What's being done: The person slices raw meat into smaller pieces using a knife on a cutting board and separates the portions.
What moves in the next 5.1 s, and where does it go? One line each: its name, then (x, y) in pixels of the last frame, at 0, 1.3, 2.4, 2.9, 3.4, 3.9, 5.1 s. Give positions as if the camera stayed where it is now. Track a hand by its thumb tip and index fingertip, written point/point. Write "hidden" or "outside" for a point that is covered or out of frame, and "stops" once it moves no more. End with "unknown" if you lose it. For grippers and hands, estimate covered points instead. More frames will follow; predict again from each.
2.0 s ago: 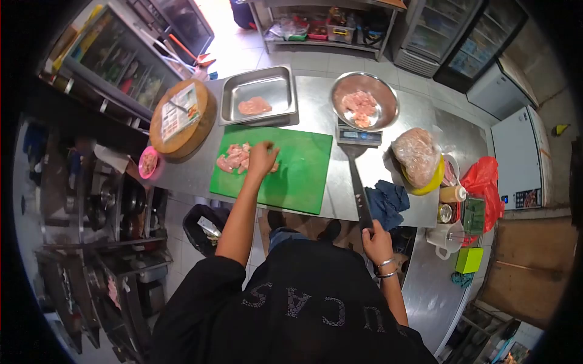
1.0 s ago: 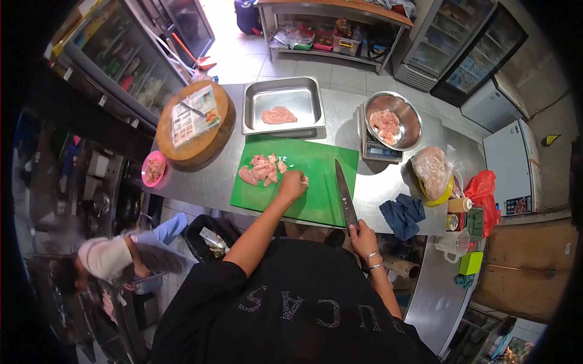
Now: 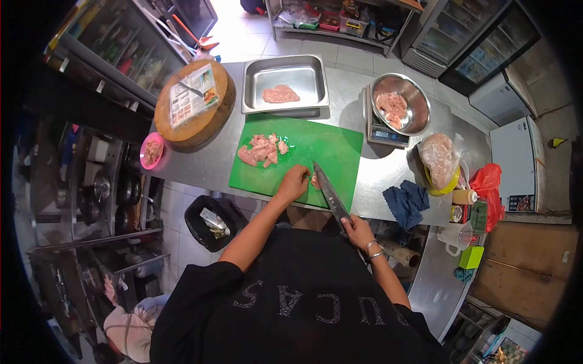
large black-handled kitchen knife: (330, 195) (325, 184) (322, 186) (318, 195) (337, 183) (323, 193) (327, 191)
small raw meat chunk: (315, 182) (313, 181) (313, 176) (327, 164) stops
small raw meat piece: (282, 147) (282, 147) (282, 147) (282, 147) (289, 150) (303, 176) (311, 177)
left hand: (308, 180)/(308, 174) (315, 183)/(312, 180) (310, 182)/(311, 178) (282, 164)/(280, 158) (292, 152)/(291, 150) (293, 168)/(290, 164) (310, 179)/(311, 175)
right hand: (343, 219)/(350, 224) (337, 212)/(343, 213) (337, 213)/(343, 211) (337, 218)/(344, 217) (348, 209)/(355, 213) (336, 215)/(342, 219) (343, 216)/(349, 217)

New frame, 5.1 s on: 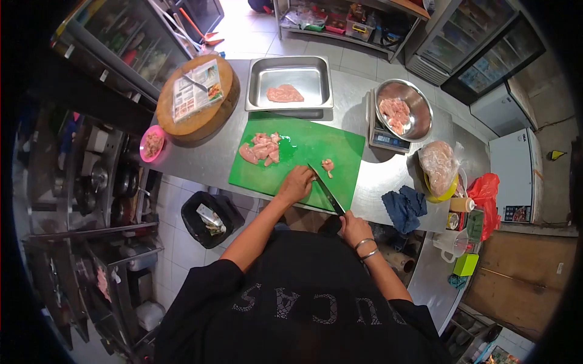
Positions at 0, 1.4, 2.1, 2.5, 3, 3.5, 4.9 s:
large black-handled kitchen knife: (327, 192) (343, 180) (329, 192) (316, 175) (314, 183) (330, 172) (318, 188)
large raw meat slice: (247, 153) (247, 153) (247, 153) (247, 153) (247, 153) (248, 152) (308, 182)
left hand: (311, 180)/(312, 175) (315, 175)/(309, 171) (314, 182)/(315, 177) (313, 182)/(313, 178) (288, 173)/(281, 164) (247, 148)/(242, 147) (306, 185)/(309, 177)
right hand: (342, 218)/(348, 219) (349, 209)/(354, 212) (343, 216)/(349, 216) (327, 202)/(333, 201) (329, 209)/(335, 208) (338, 196)/(344, 198) (334, 214)/(340, 213)

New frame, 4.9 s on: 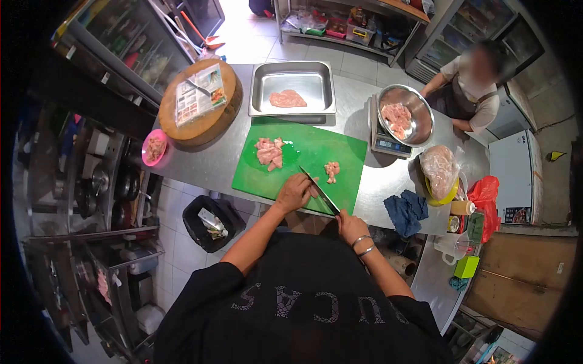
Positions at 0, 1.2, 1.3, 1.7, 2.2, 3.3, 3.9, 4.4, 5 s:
large black-handled kitchen knife: (322, 193) (312, 185) (327, 182) (338, 192) (330, 194) (310, 179) (314, 197) (307, 200) (331, 185)
large raw meat slice: (312, 187) (306, 186) (307, 183) (315, 178) (313, 176) (310, 176) (308, 177) (307, 178) (320, 170)
raw meat strip: hidden hidden hidden hidden hidden hidden hidden (266, 165) (302, 176)
left hand: (309, 190)/(313, 182) (304, 190)/(301, 186) (304, 190)/(297, 185) (317, 184)/(316, 176) (314, 183)/(317, 179) (305, 188)/(307, 182) (300, 188)/(299, 184) (272, 169)/(268, 168) (306, 185)/(304, 179)
right hand: (337, 218)/(343, 218) (326, 210)/(331, 209) (336, 210)/(343, 212) (348, 217)/(353, 220) (345, 219)/(350, 218) (324, 207)/(328, 205) (330, 222)/(336, 221) (328, 224)/(333, 221) (342, 212)/(348, 214)

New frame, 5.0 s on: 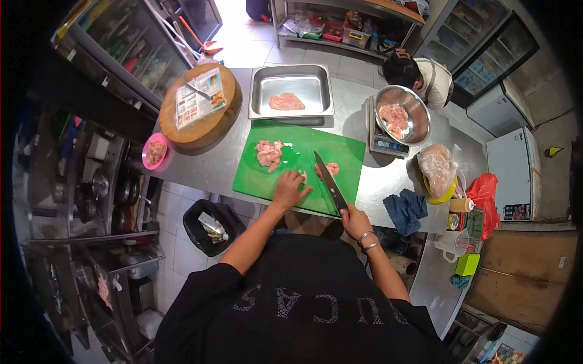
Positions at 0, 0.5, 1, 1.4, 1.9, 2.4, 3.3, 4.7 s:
large black-handled kitchen knife: (331, 185) (321, 191) (310, 190) (333, 185) (316, 198) (311, 189) (307, 200) (321, 192)
small raw meat piece: hidden hidden hidden hidden hidden hidden (271, 166) (308, 184)
left hand: (306, 185)/(304, 180) (292, 189)/(296, 184) (298, 185)/(300, 181) (300, 183)/(307, 180) (302, 193)/(300, 188) (302, 190)/(303, 186) (274, 173)/(269, 169) (309, 187)/(309, 183)
right hand: (342, 211)/(348, 213) (334, 218)/(340, 219) (321, 218)/(327, 217) (338, 216)/(344, 219) (330, 225)/(336, 225) (321, 216)/(327, 216) (329, 223)/(334, 222) (333, 220)/(338, 217)

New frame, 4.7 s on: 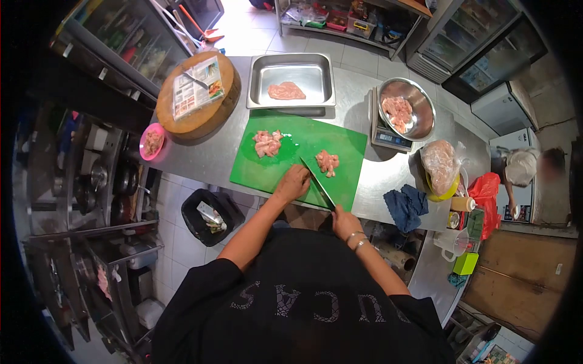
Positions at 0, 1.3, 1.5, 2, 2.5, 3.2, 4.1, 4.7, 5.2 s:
large black-handled kitchen knife: (320, 186) (309, 175) (306, 188) (325, 174) (325, 176) (316, 184) (316, 190) (333, 177) (312, 187)
raw meat piece: hidden hidden (258, 147) (255, 150) (300, 173) (302, 177) (299, 171) (303, 174) (296, 178)
left hand: (307, 180)/(307, 175) (283, 169)/(281, 165) (257, 147)/(253, 145) (260, 152)/(255, 146) (292, 184)/(299, 177) (299, 178)/(301, 171) (296, 180)/(295, 175) (298, 178)/(307, 170) (295, 183)/(294, 175)
right hand: (331, 214)/(336, 212) (324, 201)/(328, 199) (324, 213)/(330, 212) (336, 201)/(341, 201) (336, 202)/(342, 204) (336, 211)/(339, 209) (337, 214)/(341, 211) (344, 206)/(350, 207) (327, 213)/(333, 213)

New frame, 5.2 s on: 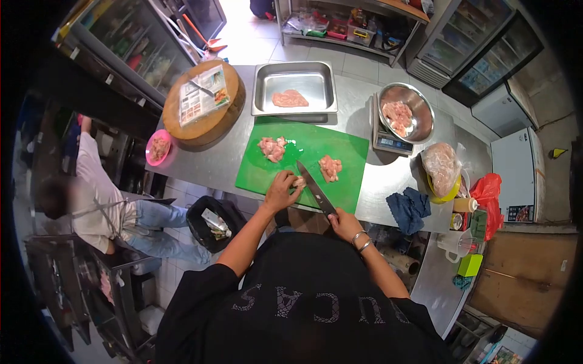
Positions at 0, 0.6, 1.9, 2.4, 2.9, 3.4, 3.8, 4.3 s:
large black-handled kitchen knife: (316, 191) (311, 193) (311, 187) (306, 193) (300, 192) (324, 177) (325, 178) (315, 190)
raw meat chunk: hidden hidden hidden hidden hidden (267, 148) (294, 170) (297, 183)
left hand: (299, 187)/(298, 178) (298, 188)/(296, 184) (290, 184)/(287, 180) (292, 186)/(288, 184) (266, 172)/(264, 168) (268, 152)/(270, 146) (297, 172)/(297, 168) (281, 173)/(279, 168)
right hand: (330, 216)/(336, 216) (328, 219)/(333, 218) (328, 213)/(335, 212) (323, 217)/(329, 214) (322, 216)/(327, 214) (336, 204)/(341, 203) (335, 203)/(342, 203) (327, 210)/(334, 211)

